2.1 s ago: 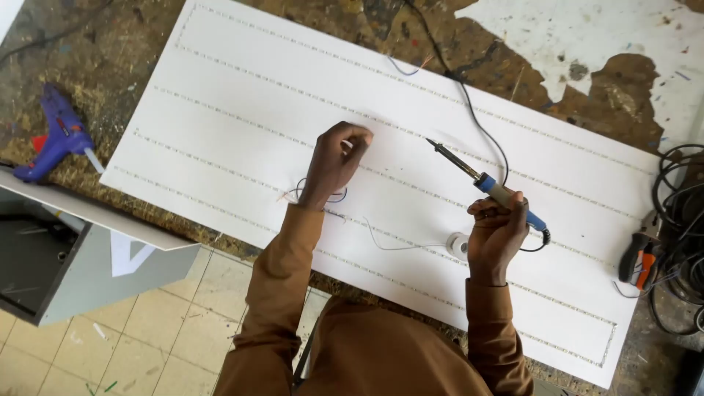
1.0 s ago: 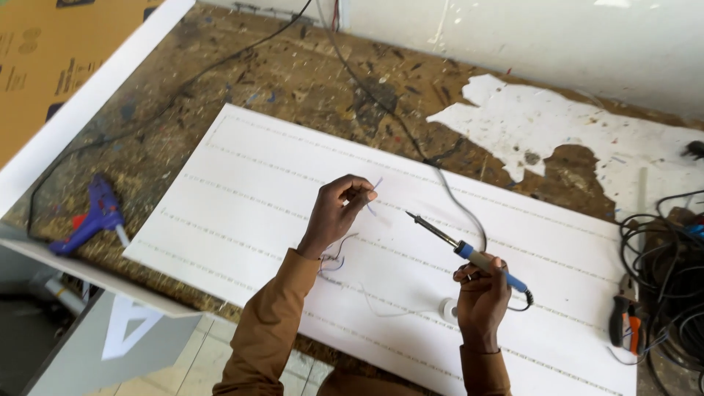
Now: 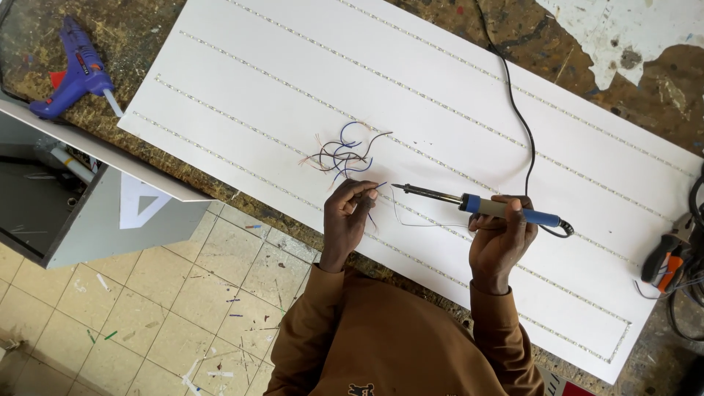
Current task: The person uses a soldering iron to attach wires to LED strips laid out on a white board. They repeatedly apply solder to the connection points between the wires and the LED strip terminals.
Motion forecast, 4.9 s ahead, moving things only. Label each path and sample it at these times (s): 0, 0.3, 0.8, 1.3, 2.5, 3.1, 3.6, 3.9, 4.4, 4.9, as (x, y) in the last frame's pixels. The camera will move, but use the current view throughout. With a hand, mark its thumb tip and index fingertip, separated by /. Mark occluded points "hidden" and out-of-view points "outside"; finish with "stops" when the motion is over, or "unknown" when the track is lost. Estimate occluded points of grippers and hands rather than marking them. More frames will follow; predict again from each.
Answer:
blue and grey soldering iron: (471, 204) (470, 205) (469, 204) (470, 203) (487, 204) (512, 195) (495, 196) (478, 212) (471, 222) (486, 223)
white spool of solder wire: (478, 226) (478, 226) (478, 226) (478, 226) (478, 226) (478, 226) (475, 231) (435, 219) (368, 199) (301, 178)
short blue wire: (367, 198) (370, 198) (370, 198) (370, 198) hidden (356, 186) stops
left hand: (373, 193)/(377, 186) (373, 193)/(377, 188) (374, 194)/(378, 189) (375, 193)/(379, 188) (364, 145)/(366, 144) (395, 209)/(407, 197) (418, 239)/(431, 236) (420, 263)/(430, 258) (380, 262)/(381, 259) (354, 233)/(354, 231)
right hand: (517, 202)/(497, 201) (514, 203)/(494, 202) (513, 202)/(494, 202) (514, 201)/(495, 202) (533, 206)/(511, 203) (554, 216)/(535, 197) (521, 233)/(518, 203) (514, 242)/(501, 213) (507, 247)/(491, 219) (523, 258)/(507, 223)

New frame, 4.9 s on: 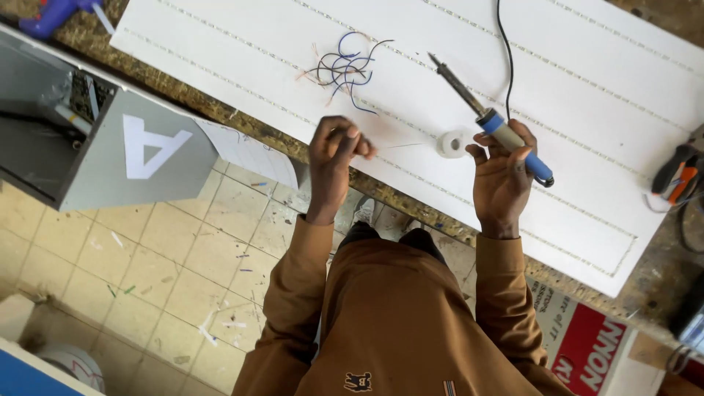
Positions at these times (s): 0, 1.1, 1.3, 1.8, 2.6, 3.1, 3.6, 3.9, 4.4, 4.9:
blue and grey soldering iron: (491, 121) (521, 150) (475, 150) (457, 163) (443, 150) stops
left hand: (354, 128)/(354, 128) (385, 108)/(391, 111) (318, 98)/(322, 98) (338, 135)/(344, 135) (358, 146)/(360, 148) (358, 149)/(358, 152) (357, 150)/(361, 152) stops
right hand: (528, 151)/(513, 121) (550, 183)/(541, 153) (513, 166)/(492, 147) (503, 175)/(476, 160) (487, 140)/(457, 142) (483, 141)/(454, 142) stops

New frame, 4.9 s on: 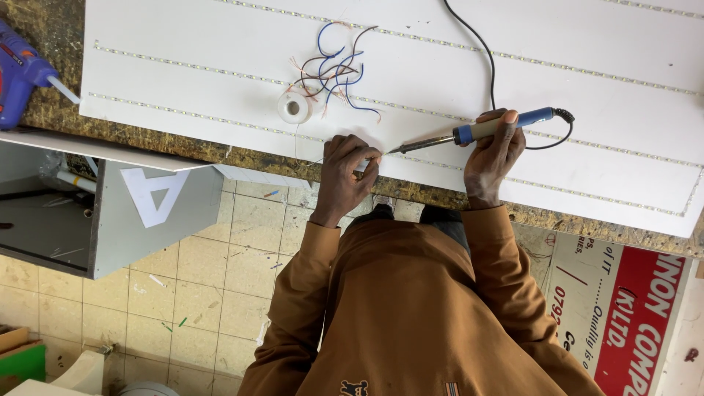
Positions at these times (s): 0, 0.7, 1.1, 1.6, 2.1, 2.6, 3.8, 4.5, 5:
blue and grey soldering iron: (464, 135) (465, 136) (463, 136) (462, 136) (463, 136) (464, 136) (492, 125) (478, 59) (460, 57)
left hand: (375, 156)/(380, 159) (372, 159)/(379, 160) (370, 158)/(379, 160) (371, 156)/(379, 160) (372, 156)/(380, 159) (373, 156)/(380, 160) (380, 130)/(388, 134) (380, 101)/(381, 102) (380, 99)/(379, 100)
right hand: (515, 117)/(479, 122) (518, 118)/(486, 122) (517, 123)/(490, 125) (514, 120)/(486, 124) (515, 121)/(486, 124) (516, 120)/(484, 124) (547, 112)/(509, 115) (537, 18)/(492, 43) (512, 13)/(475, 40)

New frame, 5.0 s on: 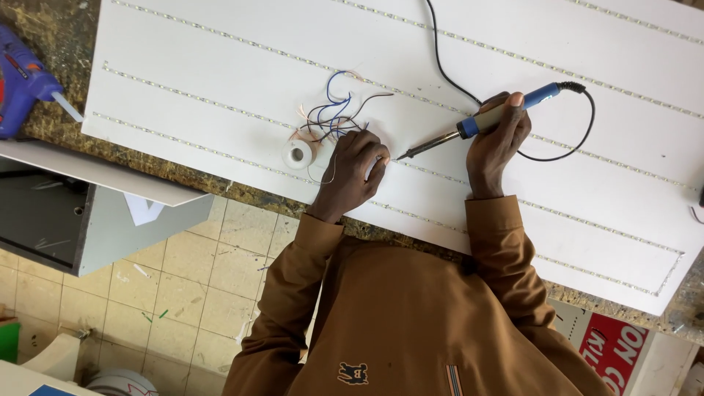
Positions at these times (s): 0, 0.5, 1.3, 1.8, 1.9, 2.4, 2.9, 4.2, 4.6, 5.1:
blue and grey soldering iron: (469, 128) (469, 128) (468, 129) (468, 129) (468, 129) (469, 129) (489, 139) (463, 199) stops
right hand: (523, 99)/(484, 113) (523, 100)/(485, 115) (523, 100)/(485, 114) (523, 100)/(485, 114) (524, 100)/(486, 113) (523, 100)/(484, 114) (549, 122)/(509, 126) (499, 212)/(487, 202) stops

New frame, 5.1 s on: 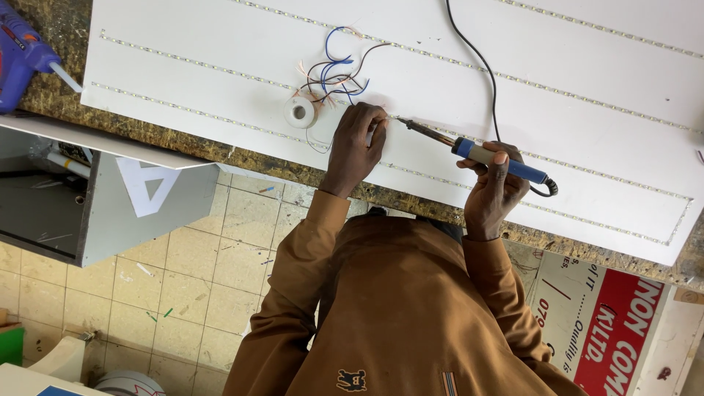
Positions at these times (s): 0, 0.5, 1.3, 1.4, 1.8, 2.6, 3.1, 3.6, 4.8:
blue and grey soldering iron: (464, 148) (465, 148) (473, 145) (477, 144) (517, 122) (519, 66) (511, 65) (507, 58) (505, 60)
left hand: (381, 120)/(386, 117) (383, 121)/(387, 117) (381, 118)/(384, 116) (376, 115)/(380, 112) (358, 91)/(365, 88) (413, 41)/(409, 46) (411, 45)/(416, 30) stops
right hand: (503, 157)/(488, 149) (504, 157)/(488, 150) (514, 155)/(496, 146) (521, 155)/(501, 145) (574, 123)/(543, 117) (581, 58)/(543, 64) (569, 57)/(533, 62) (563, 48)/(529, 54) (558, 53)/(526, 57)

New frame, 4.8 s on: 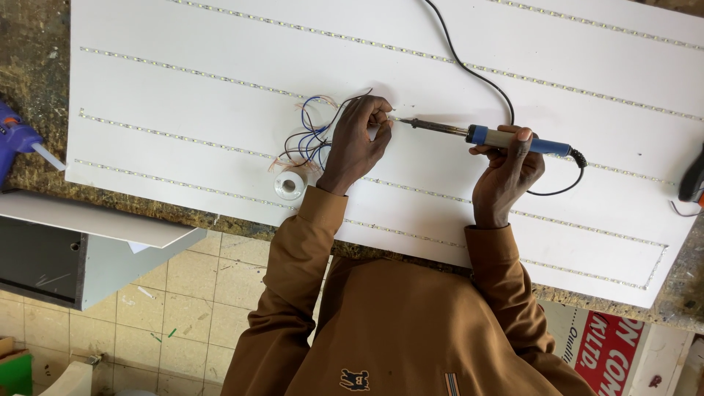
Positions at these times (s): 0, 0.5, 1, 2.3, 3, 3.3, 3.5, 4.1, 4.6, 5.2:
blue and grey soldering iron: (477, 134) (477, 134) (481, 134) (480, 133) (483, 134) (479, 134) (480, 133) (479, 134) (513, 121) (523, 113)
left hand: (388, 121)/(391, 111) (389, 122)/(393, 111) (389, 118)/(392, 107) (387, 118)/(394, 111) (391, 119)/(395, 117) (391, 118)/(396, 119) (391, 119)/(395, 120) (394, 117)/(397, 119) (385, 107)/(388, 106) (371, 87)/(371, 95)
right hand: (527, 134)/(498, 130) (527, 135)/(499, 131) (533, 134)/(503, 128) (530, 133)/(500, 129) (533, 135)/(503, 130) (528, 135)/(500, 130) (529, 135)/(501, 131) (529, 133)/(499, 130) (567, 116)/(533, 118) (581, 113)/(542, 111)

